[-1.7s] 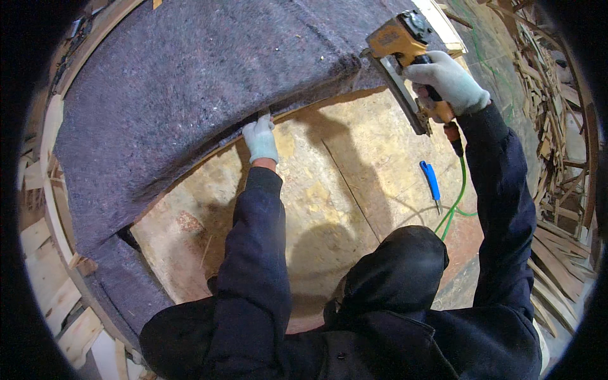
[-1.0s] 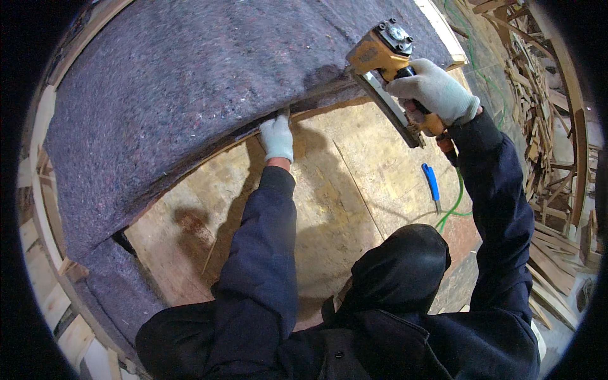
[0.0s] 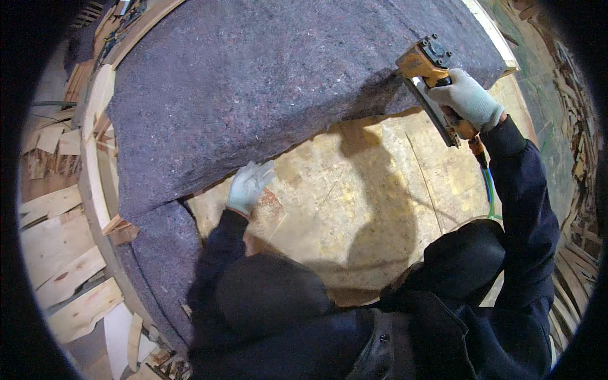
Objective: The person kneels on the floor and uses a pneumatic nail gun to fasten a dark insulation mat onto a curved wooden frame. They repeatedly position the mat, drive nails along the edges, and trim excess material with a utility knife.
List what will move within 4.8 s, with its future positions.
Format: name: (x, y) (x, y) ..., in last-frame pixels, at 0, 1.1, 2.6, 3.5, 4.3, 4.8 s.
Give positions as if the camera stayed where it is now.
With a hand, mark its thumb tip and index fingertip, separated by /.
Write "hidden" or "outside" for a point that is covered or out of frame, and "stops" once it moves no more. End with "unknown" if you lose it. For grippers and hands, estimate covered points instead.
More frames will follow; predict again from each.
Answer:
yellow pneumatic nail gun: (432, 84) (399, 86) (303, 99) (237, 125) (233, 125) (218, 138)
dark purple-grey felt insulation mat: (266, 85) (258, 102) (227, 133) (204, 145) (199, 160) (206, 153)
left hand: (264, 169)/(265, 158) (264, 153)/(267, 147) (226, 177)/(226, 169) (234, 168)/(235, 162) (200, 210)/(203, 201) (197, 195)/(204, 188)
right hand: (431, 93)/(434, 96) (399, 107)/(411, 109) (331, 129)/(313, 119) (239, 143)/(253, 137) (247, 148)/(249, 146) (222, 158)/(224, 146)

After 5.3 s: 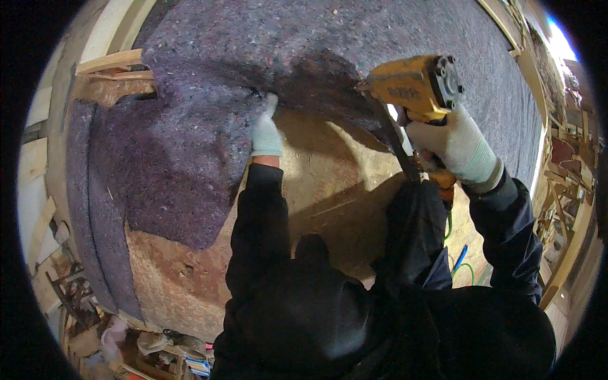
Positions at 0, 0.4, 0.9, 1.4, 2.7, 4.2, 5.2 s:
yellow pneumatic nail gun: (414, 110) (410, 114) (412, 116) (413, 95) (268, 32) (181, 27) (344, 199)
dark purple-grey felt insulation mat: (313, 62) (294, 30) (313, 26) (317, 41) (282, 34) (285, 27) (296, 45)
left hand: (267, 98)/(265, 97) (275, 160)/(282, 156) (175, 77)/(173, 72) (180, 73)/(172, 76) (189, 67)/(189, 66) (194, 62)/(191, 59) (252, 95)/(222, 75)
right hand: (412, 133)/(410, 127) (409, 133)/(403, 115) (406, 135)/(398, 117) (408, 121)/(404, 112) (266, 71)/(277, 56) (167, 41)/(186, 34) (342, 219)/(345, 199)

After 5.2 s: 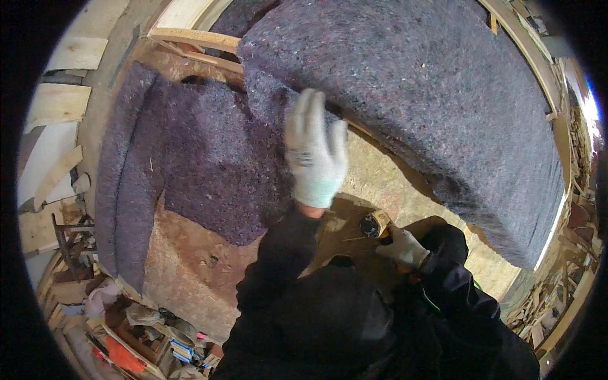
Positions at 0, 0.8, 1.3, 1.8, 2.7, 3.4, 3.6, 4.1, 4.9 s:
yellow pneumatic nail gun: (382, 230) (389, 226) (390, 227) (390, 226) (409, 105) (423, 252) (449, 251) (428, 268) (472, 279)
dark purple-grey felt insulation mat: (389, 90) (394, 94) (394, 94) (391, 99) (391, 94) (407, 100) (432, 113) stops
left hand: (341, 122)/(318, 95) (354, 121)/(345, 98) (344, 113)/(345, 93) (344, 89)/(353, 73) (318, 92)/(338, 69) (331, 95)/(347, 70) (393, 187)/(400, 161) (425, 270)/(423, 274) (433, 330)/(430, 320)
right hand: (377, 247)/(382, 230) (387, 245)/(382, 231) (391, 243)/(389, 232) (389, 244)/(389, 233) (401, 116)/(405, 122) (418, 264)/(416, 262) (454, 263)/(448, 260) (426, 267)/(423, 266) (483, 254)/(477, 258)

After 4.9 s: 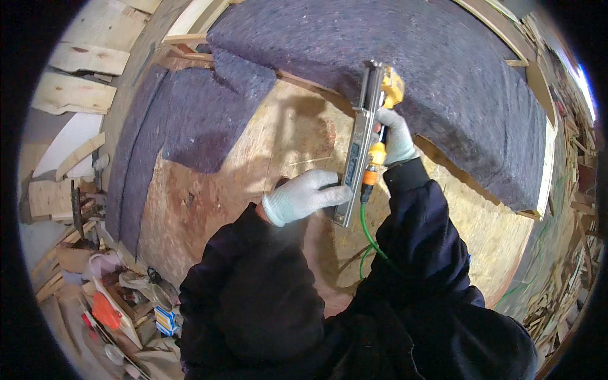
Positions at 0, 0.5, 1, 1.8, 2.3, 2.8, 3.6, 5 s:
yellow pneumatic nail gun: (372, 128) (384, 94) hidden hidden hidden hidden (398, 172) (355, 107)
strip of metal staples: hidden hidden hidden hidden hidden (182, 332) (138, 193) (324, 91)
left hand: (348, 200)/(349, 196) (264, 252)/(260, 248) (302, 311)/(286, 308) (235, 333)/(232, 332) (235, 334)/(233, 334) (180, 340)/(181, 331) (127, 186)/(130, 181) (327, 83)/(333, 88)
right hand: (380, 107)/(375, 113) (388, 103)/(389, 95) unknown

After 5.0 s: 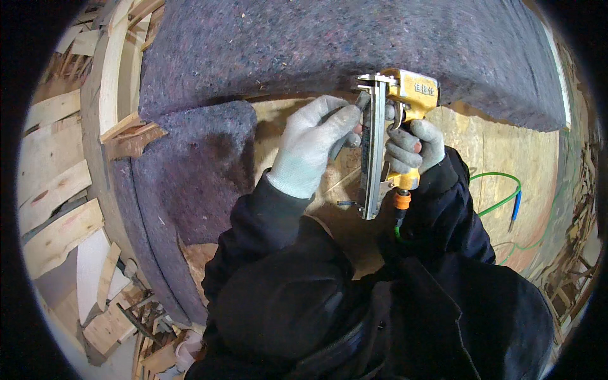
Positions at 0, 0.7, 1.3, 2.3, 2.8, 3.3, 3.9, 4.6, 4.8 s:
yellow pneumatic nail gun: (397, 125) (407, 119) (397, 123) (388, 129) (388, 129) (406, 124) (429, 131) (419, 105) (407, 119)
strip of metal staples: (350, 123) (356, 131) (361, 136) (366, 128) (365, 133) hidden hidden hidden hidden
left hand: (349, 111)/(358, 111) (367, 149)/(371, 145) (363, 104)/(369, 106) (359, 104)/(363, 111) (356, 109)/(360, 114) (335, 99)/(336, 94) (352, 194)/(348, 186) (274, 268)/(276, 269) (311, 323)/(316, 319)
right hand: (420, 121)/(390, 113) (431, 114)/(403, 105) (420, 118)/(392, 111) (408, 123)/(382, 120) (409, 125)/(380, 124) (431, 114)/(403, 111) (452, 114)/(427, 112) (423, 87)/(430, 100) (408, 94)/(426, 109)

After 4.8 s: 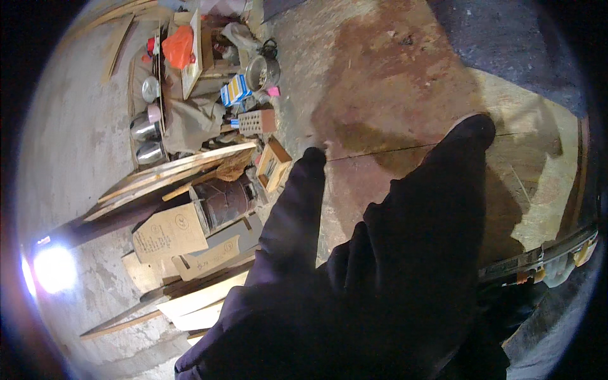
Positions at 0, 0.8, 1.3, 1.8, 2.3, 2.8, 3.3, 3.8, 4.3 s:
yellow pneumatic nail gun: (556, 258) (564, 234) (589, 226) (593, 223) (592, 240) (590, 239) (582, 209) hidden (571, 284)
left hand: (314, 129)/(319, 133) (506, 136)/(514, 133) (548, 168)/(543, 184) (541, 139)/(542, 152) (557, 174)/(567, 174) (557, 158)/(565, 155) (570, 152)/(569, 161) (566, 157)/(567, 162) (573, 156)/(576, 165)
right hand: (571, 265)/(557, 276) (578, 253)/(577, 235) unknown

